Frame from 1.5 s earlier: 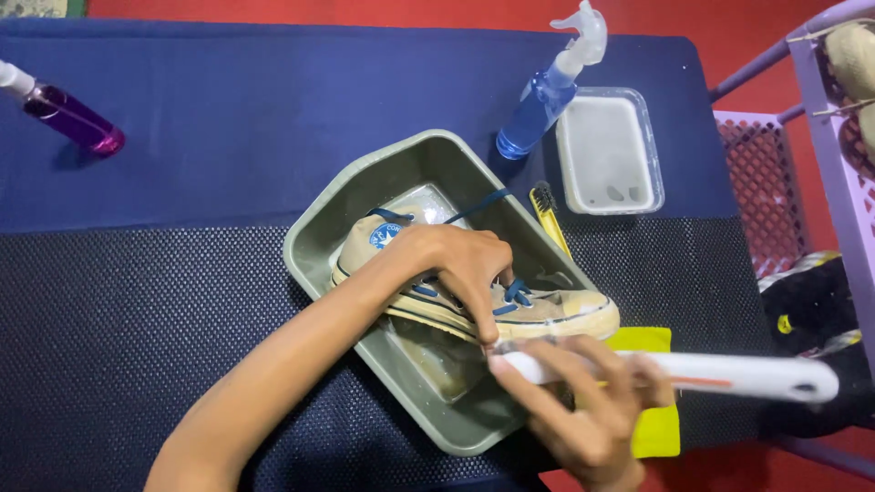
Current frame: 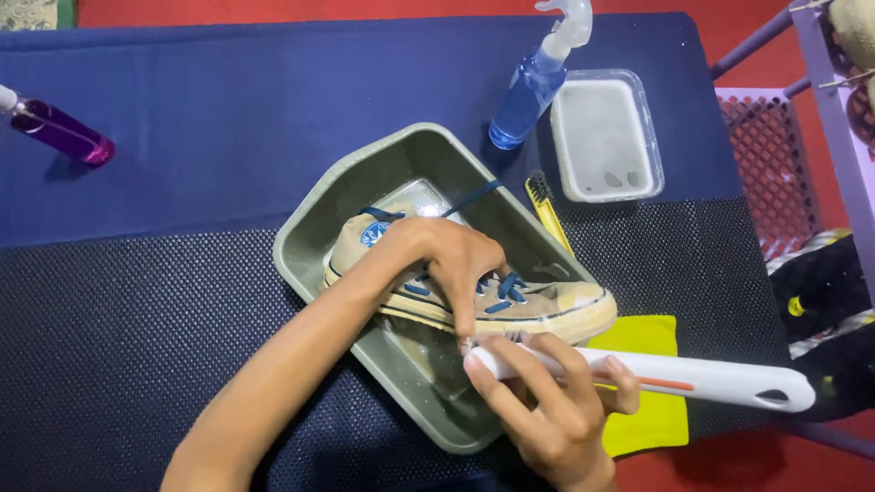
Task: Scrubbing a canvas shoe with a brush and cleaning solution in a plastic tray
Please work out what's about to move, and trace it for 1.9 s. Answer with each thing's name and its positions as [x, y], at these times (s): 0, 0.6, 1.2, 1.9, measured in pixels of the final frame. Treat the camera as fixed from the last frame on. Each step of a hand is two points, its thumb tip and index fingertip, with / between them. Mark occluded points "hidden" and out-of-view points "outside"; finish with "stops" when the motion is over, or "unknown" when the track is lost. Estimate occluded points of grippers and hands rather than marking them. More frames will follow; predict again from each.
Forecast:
white long-handled brush with orange stripe: [643, 373] [646, 330] [657, 325] [663, 342]
left hand: [466, 347]/[483, 305] [457, 343]/[496, 290] [452, 340]/[493, 287] [457, 345]/[496, 274]
right hand: [506, 376]/[485, 362] [525, 352]/[479, 338] [528, 368]/[478, 343] [549, 362]/[496, 342]

